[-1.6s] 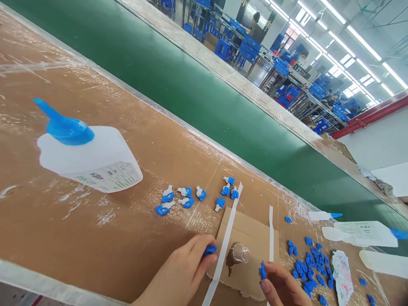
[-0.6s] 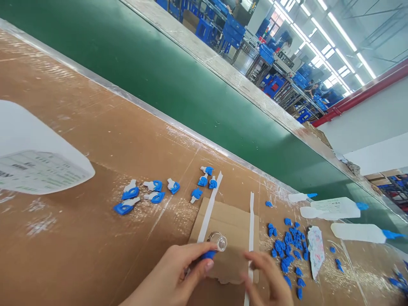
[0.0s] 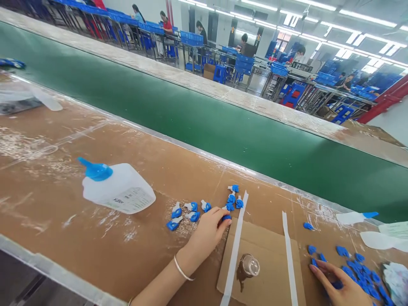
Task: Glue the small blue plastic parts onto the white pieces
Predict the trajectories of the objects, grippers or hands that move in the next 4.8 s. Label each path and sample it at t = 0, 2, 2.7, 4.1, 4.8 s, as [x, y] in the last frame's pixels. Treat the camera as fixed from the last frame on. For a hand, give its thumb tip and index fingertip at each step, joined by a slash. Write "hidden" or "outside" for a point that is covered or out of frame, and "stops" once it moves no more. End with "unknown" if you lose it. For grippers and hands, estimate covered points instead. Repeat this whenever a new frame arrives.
blue and white plastic piece: [206, 206] [239, 272] [215, 209] stops
blue and white plastic piece: [193, 217] [193, 217] hidden [193, 235] [219, 279]
small blue plastic part: [311, 249] [311, 249] [309, 250] [302, 245] [253, 270]
left hand: [228, 220]/[232, 217] [240, 271]/[243, 271] [201, 225]/[208, 215] [172, 235]/[196, 233] [211, 284]/[228, 276]
right hand: [312, 263]/[313, 266] [276, 294]/[277, 272] [308, 251]/[309, 251] [300, 246]/[301, 246] [253, 273]/[253, 273]

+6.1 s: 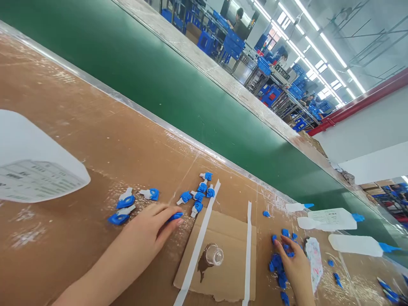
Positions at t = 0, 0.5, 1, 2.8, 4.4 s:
blue and white plastic piece: [176, 216] [175, 202] stops
blue and white plastic piece: [120, 217] [125, 223] [130, 230] [170, 229] [174, 215]
blue and white plastic piece: [150, 195] [150, 195] [150, 195] [150, 195] [162, 241]
small blue plastic part: [274, 239] [267, 231] [246, 255] hidden hidden
small blue plastic part: hidden hidden hidden [270, 266] [227, 268]
left hand: [181, 214]/[183, 217] [127, 214]/[139, 204] [110, 238]/[148, 234] [182, 226]/[179, 226] [165, 239]/[176, 237]
right hand: [277, 235]/[278, 237] [268, 236]/[265, 234] [245, 259]/[246, 253] [274, 273]/[271, 267] [224, 273]/[225, 269]

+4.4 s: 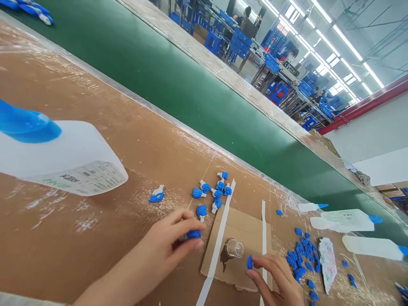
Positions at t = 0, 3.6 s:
blue and white plastic piece: [193, 235] [205, 219]
blue and white plastic piece: [157, 196] [168, 231]
left hand: [197, 233]/[204, 231] [169, 233]/[172, 233]

